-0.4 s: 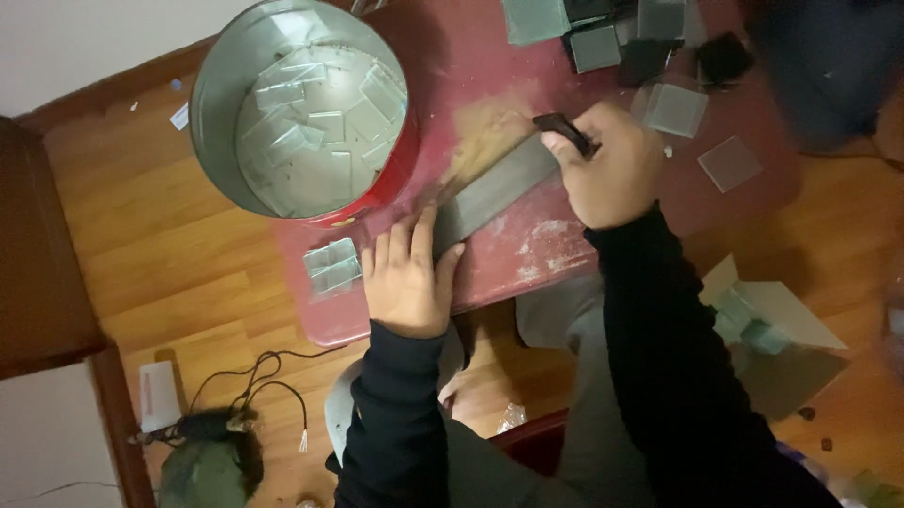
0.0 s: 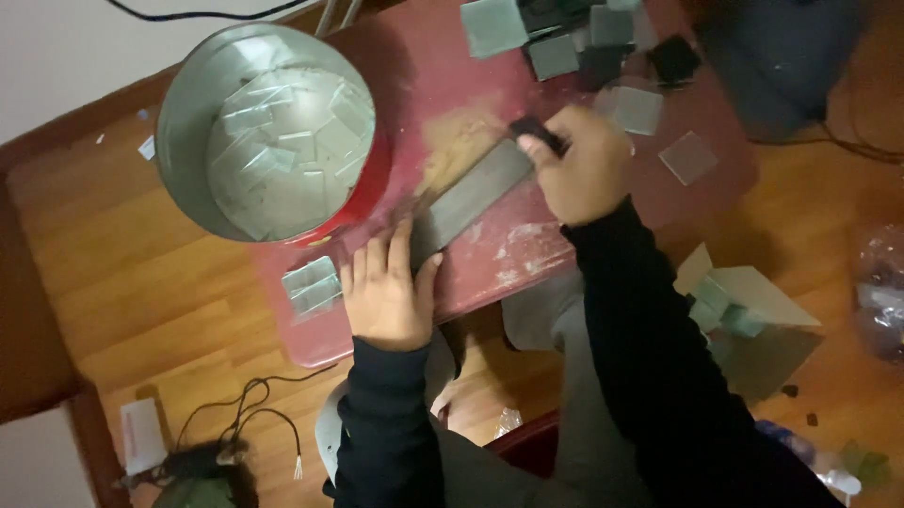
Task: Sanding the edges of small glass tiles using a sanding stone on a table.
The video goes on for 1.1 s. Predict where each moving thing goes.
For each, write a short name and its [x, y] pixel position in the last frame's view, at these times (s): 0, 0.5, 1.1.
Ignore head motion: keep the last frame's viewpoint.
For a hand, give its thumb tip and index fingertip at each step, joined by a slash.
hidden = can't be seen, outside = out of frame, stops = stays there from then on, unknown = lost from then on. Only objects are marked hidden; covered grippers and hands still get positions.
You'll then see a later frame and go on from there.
right hand: [526, 142]/[544, 139] [549, 130]/[550, 118] [549, 132]/[565, 100]

